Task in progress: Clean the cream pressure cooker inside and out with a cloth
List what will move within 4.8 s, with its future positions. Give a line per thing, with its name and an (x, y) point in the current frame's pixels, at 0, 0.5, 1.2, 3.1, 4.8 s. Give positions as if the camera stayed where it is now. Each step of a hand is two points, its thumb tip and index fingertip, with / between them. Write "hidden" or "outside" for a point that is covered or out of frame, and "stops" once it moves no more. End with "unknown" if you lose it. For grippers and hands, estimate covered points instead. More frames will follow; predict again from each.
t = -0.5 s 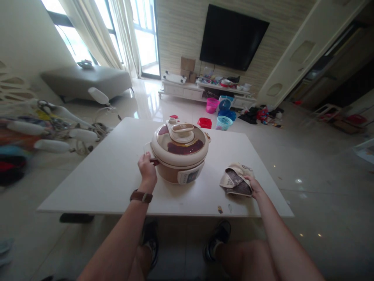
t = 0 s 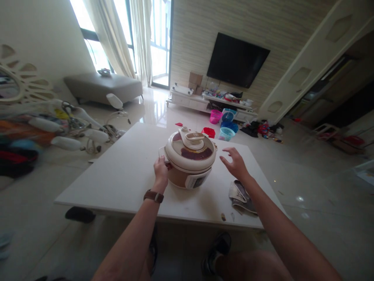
cream pressure cooker body: (189, 168) (187, 167) (169, 166) hidden (167, 158)
round pressure cooker lid: (191, 149) (193, 148) (175, 149) (172, 145) (234, 198)
left hand: (165, 154)/(166, 159) (165, 155)/(166, 159) (141, 154)/(142, 156) unknown
right hand: (221, 157)/(222, 152) (186, 139)/(190, 136) (165, 135)/(172, 131) (162, 132)/(172, 129) unknown

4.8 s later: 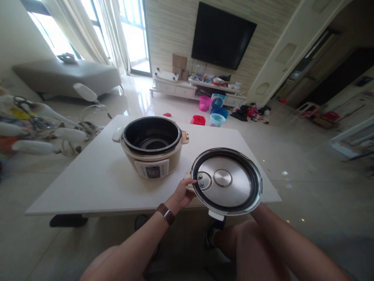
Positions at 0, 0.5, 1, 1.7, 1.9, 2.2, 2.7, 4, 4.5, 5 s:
round pressure cooker lid: (226, 181) (208, 174) (205, 176) (203, 177) (203, 176) (202, 177) (202, 177) (206, 176) stops
beige and brown patterned cloth: (236, 181) (236, 181) (236, 174) (230, 173) (229, 173) (230, 167) (199, 172) hidden (193, 173) (194, 174)
left hand: (197, 183)/(197, 176) (190, 179)/(186, 174) (188, 180)/(185, 172) (188, 179)/(185, 172) (187, 179)/(184, 172) (187, 179)/(183, 173) (187, 178)/(185, 170) (191, 175)/(189, 167) stops

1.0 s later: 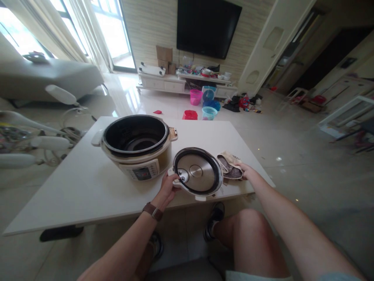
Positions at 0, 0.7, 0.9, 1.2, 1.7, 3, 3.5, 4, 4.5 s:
beige and brown patterned cloth: (230, 166) (225, 166) (223, 166) (224, 160) (193, 168) hidden (186, 170) (188, 171) (190, 172)
left hand: (180, 178)/(177, 171) (180, 177)/(177, 170) (179, 177)/(176, 170) (178, 177)/(175, 171) (179, 176)/(177, 168) (183, 172)/(181, 165) stops

